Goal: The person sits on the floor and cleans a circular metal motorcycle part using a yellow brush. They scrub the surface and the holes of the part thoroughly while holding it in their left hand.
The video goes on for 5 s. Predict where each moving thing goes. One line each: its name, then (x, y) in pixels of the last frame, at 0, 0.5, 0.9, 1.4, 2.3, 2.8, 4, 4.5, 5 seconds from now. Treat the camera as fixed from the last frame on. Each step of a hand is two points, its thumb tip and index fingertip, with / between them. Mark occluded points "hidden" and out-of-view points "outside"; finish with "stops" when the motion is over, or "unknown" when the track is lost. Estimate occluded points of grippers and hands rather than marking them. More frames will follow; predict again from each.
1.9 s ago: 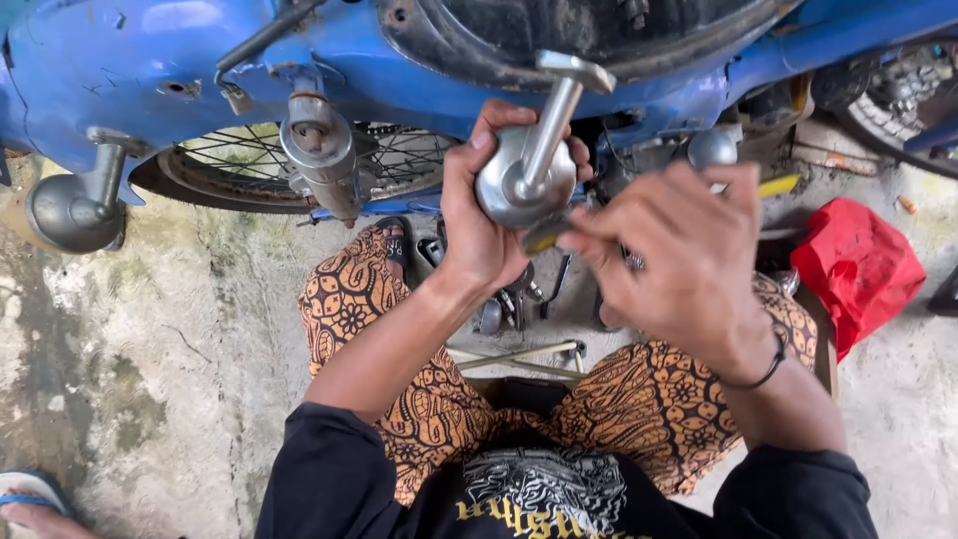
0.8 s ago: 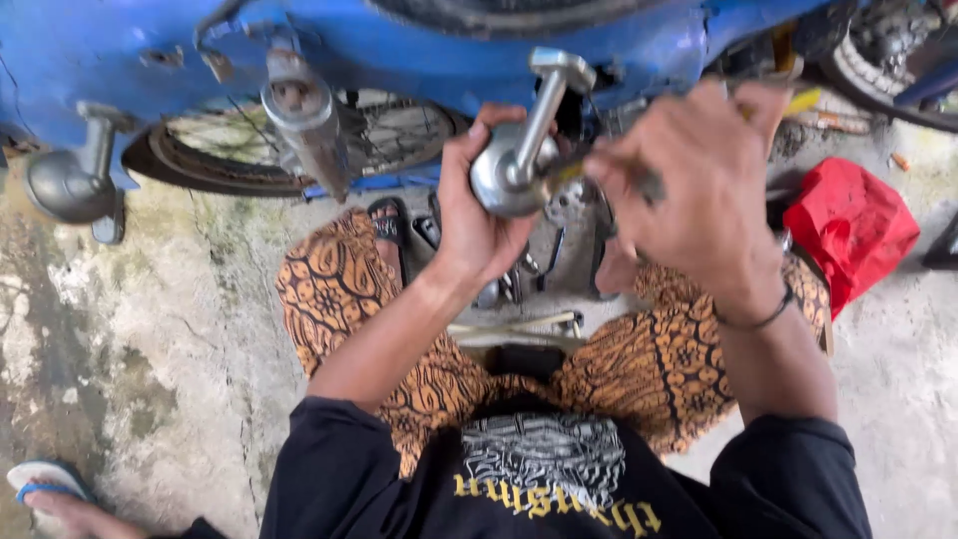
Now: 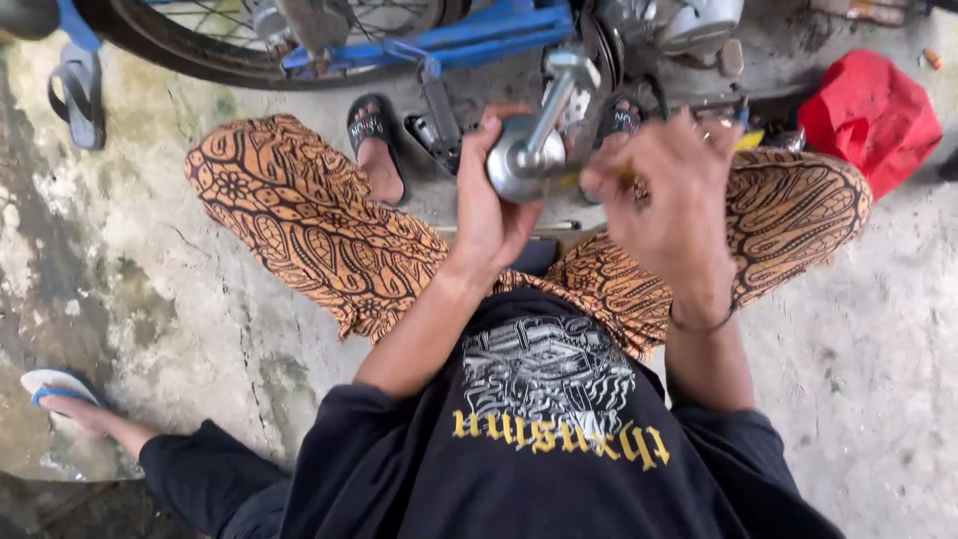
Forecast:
yellow-handled brush: (647, 162) (630, 170) (626, 181) (650, 206) (625, 178) (632, 128) (690, 57) (725, 62) (746, 63)
silver domed housing with stem: (530, 153) (500, 140) (507, 165) (527, 180) (518, 131) (529, 84) (444, 91) (458, 97) (467, 98)
left hand: (498, 121)/(529, 118) (458, 108)/(491, 94) (462, 129)/(504, 120) (491, 141)/(528, 137) (478, 87)/(515, 88) (487, 31)/(533, 31) (406, 58)/(439, 51) (421, 64)/(454, 58) (433, 67)/(465, 61)
right hand: (584, 164)/(603, 176) (585, 168)/(602, 174) (557, 191)/(606, 176) (576, 208)/(617, 199) (521, 204)/(574, 198) (530, 158)/(582, 143) (615, 49)/(620, 47) (628, 46)/(634, 53) (672, 34)/(667, 43)

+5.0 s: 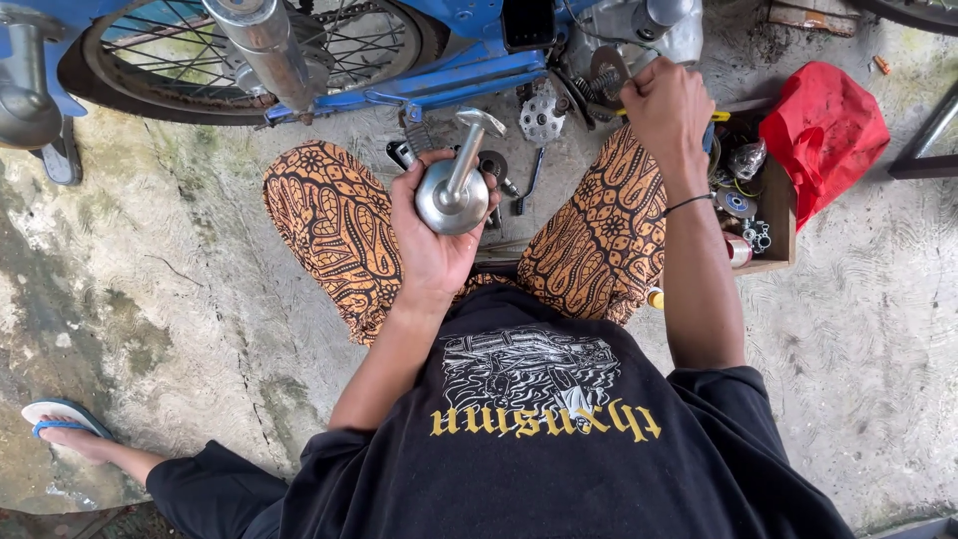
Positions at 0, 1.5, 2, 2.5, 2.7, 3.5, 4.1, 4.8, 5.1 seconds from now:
yellow-handled brush: (707, 117) (682, 190) (675, 187) (689, 166) (661, 169) (595, 262) (612, 257) (744, 114) (691, 102)
rusty toothed ring plate: (608, 72) (655, 130) (644, 128) (662, 109) (652, 105) (525, 171) (552, 200) (490, 196) (479, 194)
silver toothed ring plate: hidden hidden hidden hidden hidden (526, 169) (561, 198) (716, 74) (653, 78)
right hand: (639, 88)/(634, 96) (696, 146)/(684, 152) (687, 151)/(677, 153) (701, 131)/(695, 135) (691, 132)/(694, 132) (591, 239)/(592, 220) (537, 280)/(571, 126) (730, 82)/(713, 29) (652, 65)/(649, 55)

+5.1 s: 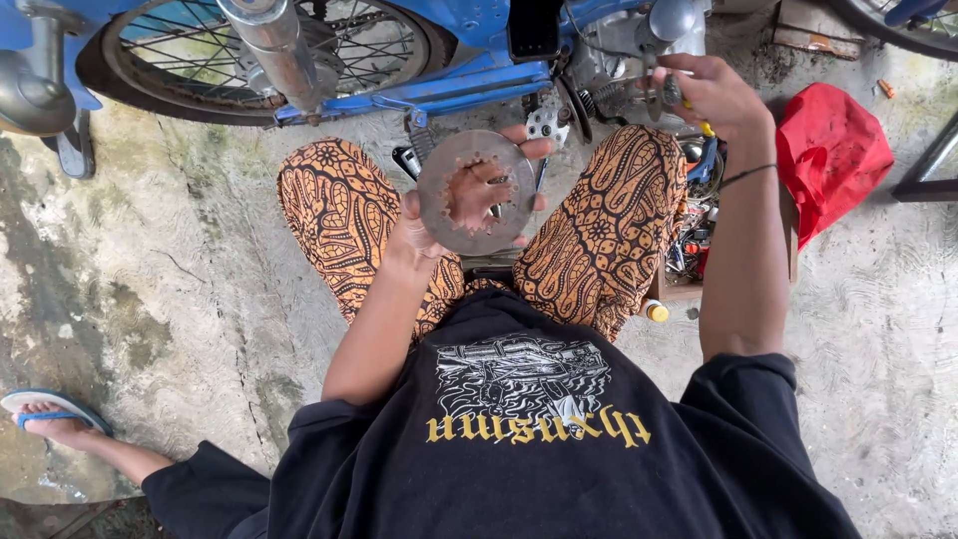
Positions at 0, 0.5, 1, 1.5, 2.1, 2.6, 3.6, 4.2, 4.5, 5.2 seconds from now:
yellow-handled brush: (692, 114) (645, 107) (625, 112) (620, 110) (642, 115) (591, 181) (558, 215) (564, 171) (535, 156) (512, 177)
rusty toothed ring plate: (476, 192) (446, 193) (435, 193) (432, 194) (433, 196) (496, 144) (472, 178) (466, 168) (474, 171) (466, 173)
silver toothed ring plate: (654, 90) (587, 101) (579, 107) (577, 107) (576, 108) hidden hidden hidden hidden hidden
left hand: (412, 204)/(522, 134) (381, 211)/(487, 133) (364, 210)/(474, 130) (362, 213)/(470, 128) (363, 212)/(474, 130) (504, 163)/(485, 90) (398, 135)/(503, 105) (412, 144)/(490, 96) (428, 148)/(498, 103) (425, 152)/(490, 110)
right hand: (653, 77)/(652, 68) (594, 80)/(597, 77) (577, 89)/(577, 84) (575, 89)/(575, 85) (581, 84)/(584, 65) (517, 212)/(524, 85) (528, 163)/(523, 171) (551, 167)/(556, 153) (518, 156)/(538, 151) (494, 180)/(515, 180)

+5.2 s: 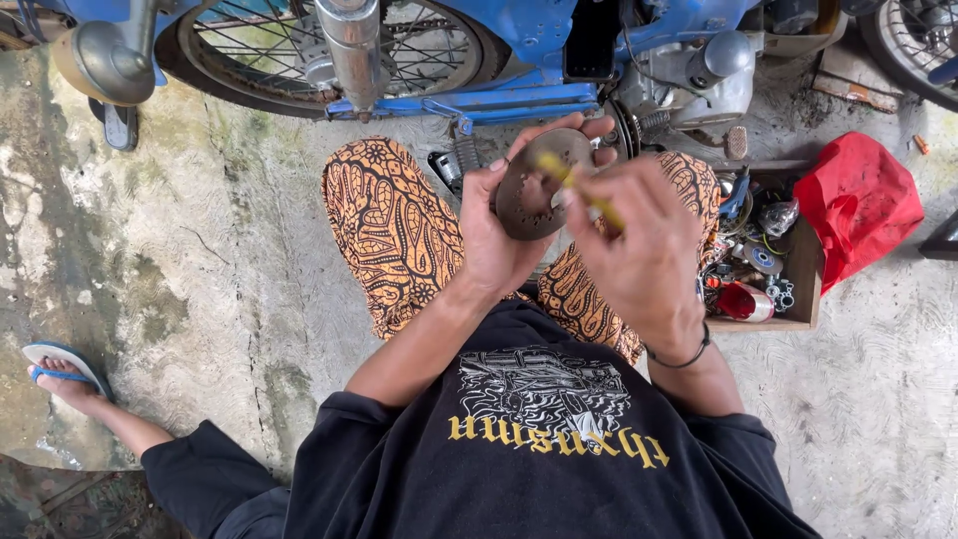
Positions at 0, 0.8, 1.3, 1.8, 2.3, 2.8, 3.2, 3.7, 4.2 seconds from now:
yellow-handled brush: (584, 192) (605, 182) (543, 225) (554, 216) (597, 177) (548, 223) (588, 195) (612, 207) (587, 283)
rusty toothed ring plate: (542, 184) (545, 200) (547, 202) (550, 205) (554, 207) (565, 202) (571, 208) (571, 231) (548, 300)
left hand: (505, 159)/(574, 126) (512, 175)/(583, 140) (507, 176)/(588, 152) (516, 169)/(595, 152) (526, 174)/(603, 158) (532, 168)/(609, 165) (545, 165)/(621, 166) (547, 183)/(628, 187) (526, 252)/(603, 258)
right hand: (567, 193)/(586, 195) (576, 203)/(597, 206) (554, 235)/(569, 229) (564, 225)/(580, 223) (579, 206)/(599, 209) (567, 235)/(579, 233) (594, 217)/(606, 210) (598, 235)/(618, 225) (570, 311)/(587, 303)

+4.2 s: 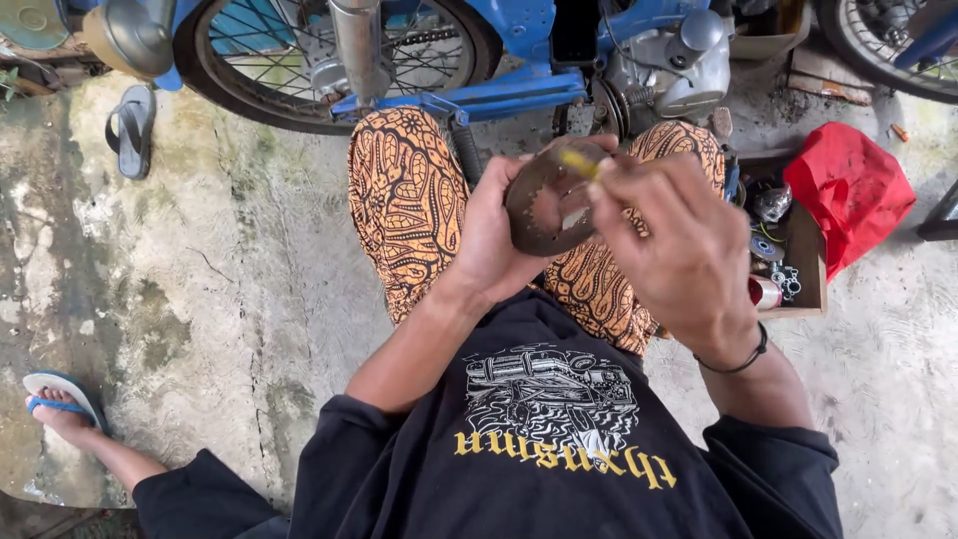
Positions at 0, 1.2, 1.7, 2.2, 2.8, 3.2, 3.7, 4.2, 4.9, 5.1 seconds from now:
yellow-handled brush: (593, 172) (562, 210) (542, 213) (567, 199) (626, 167) (551, 192) (549, 194) (557, 185) (544, 194) (571, 181)
rusty toothed ring plate: (555, 198) (576, 194) (517, 149) (522, 151) (534, 146) (548, 158) (550, 162) stops
left hand: (530, 148)/(606, 144) (489, 122)/(617, 151) (467, 117)/(548, 89) (464, 112)/(560, 91) (481, 114)/(564, 92) (512, 131)/(585, 114) (522, 135)/(586, 118) (525, 140)/(582, 123) (512, 139)/(581, 124) (524, 145)/(580, 133)
right hand: (579, 203)/(595, 196) (582, 224)/(593, 216) (534, 223)/(536, 217) (517, 260)/(528, 248) (629, 194)/(630, 171) (576, 210)/(579, 188) (572, 217)/(573, 195) (579, 212)/(579, 182) (573, 216)/(568, 183) (582, 208)/(585, 182)

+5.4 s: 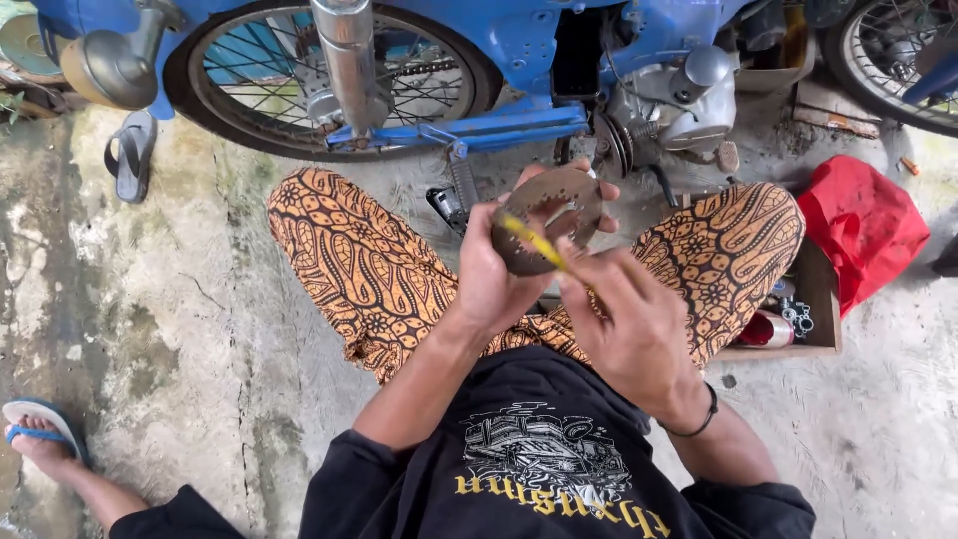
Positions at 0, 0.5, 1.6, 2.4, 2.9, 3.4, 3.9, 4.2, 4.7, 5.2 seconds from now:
yellow-handled brush: (545, 249) (529, 251) (574, 223) (589, 217) (583, 217) (571, 240) (570, 242) (591, 228) (567, 234) (546, 250)
left hand: (509, 191)/(580, 178) (506, 193)/(575, 175) (527, 203)/(578, 186) (520, 195)/(580, 179) (509, 194)/(567, 181) (505, 199)/(558, 185) (498, 204)/(546, 185) (511, 203)/(550, 185) stops
right hand: (575, 274)/(576, 246) (562, 270)/(561, 242) (577, 263)/(577, 231) (582, 261)/(586, 242) (581, 260)/(584, 244) (576, 273)/(579, 257) (575, 275)/(579, 257) (588, 265)/(592, 259) (575, 274)/(581, 266) (564, 277)/(572, 258)

